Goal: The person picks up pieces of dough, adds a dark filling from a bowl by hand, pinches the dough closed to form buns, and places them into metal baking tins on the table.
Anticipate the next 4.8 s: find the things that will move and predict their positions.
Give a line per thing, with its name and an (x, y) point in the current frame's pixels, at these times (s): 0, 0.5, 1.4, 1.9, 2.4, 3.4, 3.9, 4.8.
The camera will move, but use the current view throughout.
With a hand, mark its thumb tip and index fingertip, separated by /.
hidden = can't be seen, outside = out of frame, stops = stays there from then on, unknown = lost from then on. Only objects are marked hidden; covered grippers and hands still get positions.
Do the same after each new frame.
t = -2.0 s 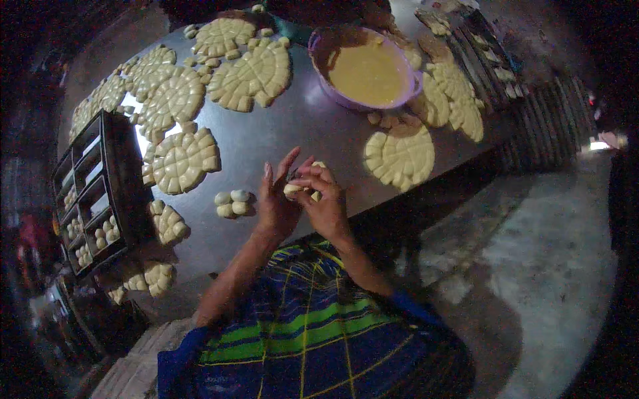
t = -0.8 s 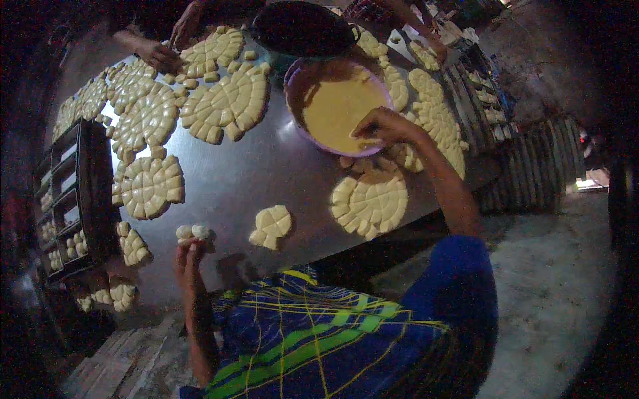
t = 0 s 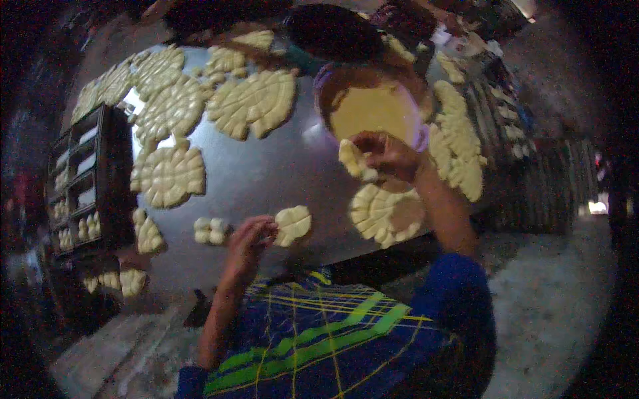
small dough piece shaped into a bun: (350, 158) (254, 216) (205, 237) (214, 252) (205, 247) (205, 236) (205, 245) (206, 234)
left hand: (260, 224)/(268, 218) (235, 223)/(249, 217) (213, 237)/(215, 228) (216, 249)/(221, 240) (206, 226)/(221, 224) (207, 228)/(216, 218) (211, 239)/(218, 231) (211, 235)/(208, 214)
right hand: (367, 166)/(349, 147) (276, 218)/(274, 192) (238, 252)/(218, 246) (230, 248)/(226, 232) (224, 237)/(208, 233) (226, 238)/(217, 228) (217, 242)/(218, 231) (225, 228)/(227, 215)

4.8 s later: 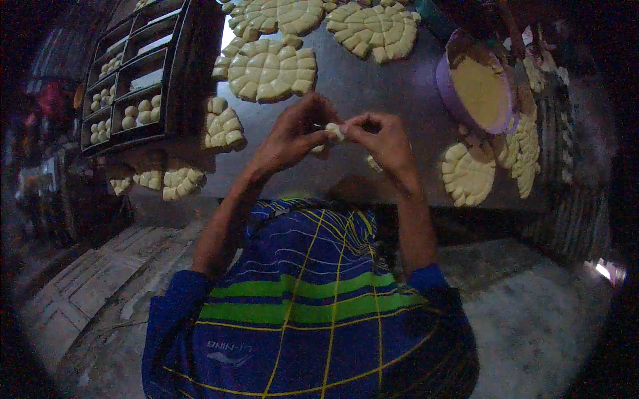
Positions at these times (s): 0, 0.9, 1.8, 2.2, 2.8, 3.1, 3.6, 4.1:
small dough piece shaped into a bun: (334, 132) (334, 149) (329, 154) stops
small dough piece shaped into a bun: hidden (387, 171) (382, 167) (428, 199) (393, 159) (428, 146) (474, 130) (486, 39)
left hand: (334, 135)/(335, 113) (279, 111)/(272, 82) (364, 181)/(379, 166) (364, 177)/(374, 159) (366, 118)/(385, 120) (429, 174)/(425, 166) (405, 153)/(406, 148) (331, 143)/(331, 144)
right hand: (344, 134)/(346, 122) (343, 156)/(340, 142) (381, 180)/(387, 170) (429, 209)/(431, 197) (394, 157)/(396, 146) (400, 170)/(393, 157) (474, 143)/(475, 123) (486, 46)/(482, 36)

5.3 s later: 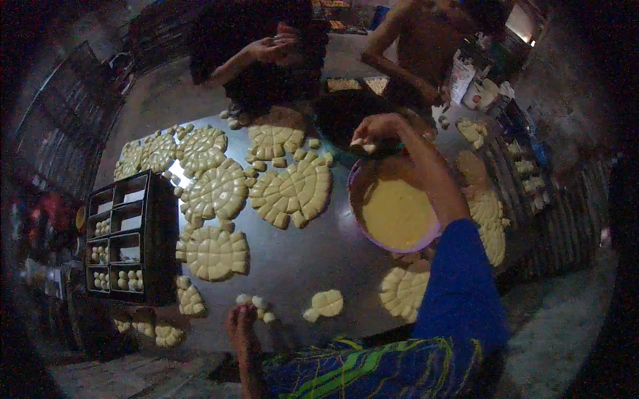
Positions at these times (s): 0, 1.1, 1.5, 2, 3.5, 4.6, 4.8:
small dough piece shaped into a bun: (363, 145) (217, 306) (207, 332) (185, 316) (207, 321) (272, 302) (274, 304)
left hand: (244, 308)/(247, 307) (230, 310)/(228, 302) (211, 329)/(217, 320) (194, 308)/(206, 301) (214, 319)/(220, 313) (249, 314)/(250, 303) (245, 314)/(246, 304)
right hand: (366, 147)/(355, 145) (252, 316)/(234, 308) (234, 324)/(221, 314) (202, 322)/(181, 310) (218, 315)/(218, 305) (285, 305)/(281, 296) (285, 311)/(282, 300)

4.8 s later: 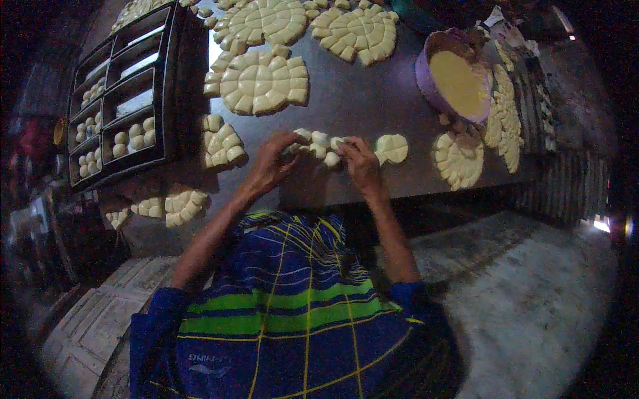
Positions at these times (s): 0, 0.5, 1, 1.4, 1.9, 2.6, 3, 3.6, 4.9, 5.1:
small dough piece shaped into a bun: (332, 159) (335, 155) (335, 158) (333, 165) (325, 174) (311, 183) (320, 198) (316, 193) hidden hidden
left hand: (303, 154)/(305, 141) (292, 153)/(295, 140) (301, 147)/(302, 127) (320, 174)/(328, 181) (316, 177)/(321, 168) (311, 188)/(311, 181) (315, 196)/(313, 193) (317, 197)/(319, 159) (297, 154)/(309, 135) (296, 154)/(309, 136)
right hand: (341, 156)/(340, 142) (335, 164)/(334, 137) (333, 165)/(343, 129) (328, 174)/(338, 166) (329, 187)/(335, 172) (321, 183)/(321, 173) (326, 191)/(324, 189) (326, 193)/(323, 180) (320, 165)/(318, 131) (321, 161)/(319, 134)

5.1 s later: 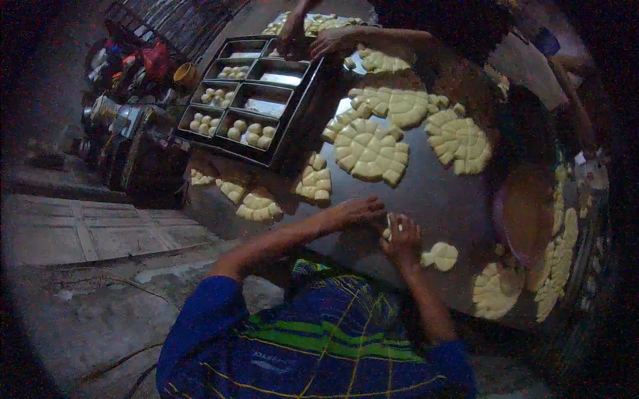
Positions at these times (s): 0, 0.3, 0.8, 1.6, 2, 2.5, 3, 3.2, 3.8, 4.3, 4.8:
cluster of round dough buns: (386, 229) (396, 233) (312, 134) (264, 110) (269, 109) (280, 115) (283, 113) (279, 111) (266, 103) stops
small dough piece shaped into a bun: (426, 258) (426, 258) (426, 258) (426, 258) (426, 258) (426, 258) (426, 258) (426, 258) (425, 260) (389, 255) (434, 255)
left hand: (368, 222)/(385, 213) (384, 225)/(394, 219) (300, 145)/(309, 128) (255, 102)/(259, 96) (259, 106)/(270, 95) (266, 109)/(277, 101) (266, 111)/(277, 98) (261, 113)/(271, 96) (347, 222)/(349, 223) (409, 224)/(423, 241) (437, 238)/(439, 220)
right hand: (384, 239)/(394, 215) (395, 235)/(400, 217) (313, 149)/(320, 128) (266, 114)/(272, 99) (274, 106)/(273, 92) (280, 118)/(278, 110) (284, 118)/(279, 111) (275, 111)/(269, 105) (421, 262)/(429, 258) (390, 259)/(394, 257) (440, 261)/(440, 249)

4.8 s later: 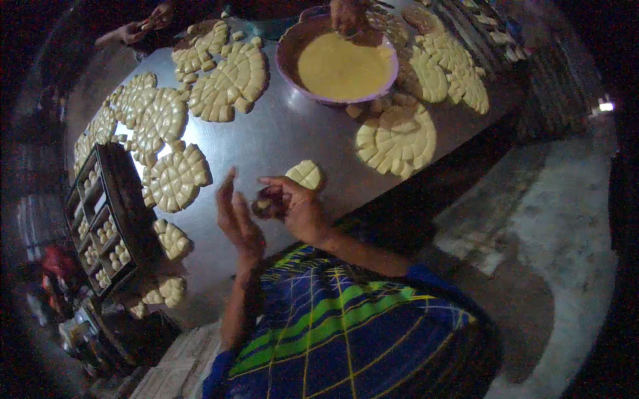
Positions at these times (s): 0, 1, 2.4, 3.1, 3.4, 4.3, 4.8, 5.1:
small dough piece shaped into a bun: (264, 203) hidden (358, 82) (271, 135) (254, 143) (250, 183) (239, 171) (237, 173)
left hand: (239, 195)/(237, 176) (319, 164)/(312, 156) (258, 187)/(264, 184) (261, 155)/(279, 141) (258, 153)/(262, 149) (255, 169)/(267, 161) (252, 177)/(252, 162) (255, 172)/(253, 161)
right hand: (272, 202)/(263, 193) (313, 186)/(301, 176) (372, 87)/(356, 84) (303, 140)/(292, 109) (290, 165)/(274, 147) (277, 174)/(260, 164) (264, 169)/(261, 156) (263, 170)/(262, 160)

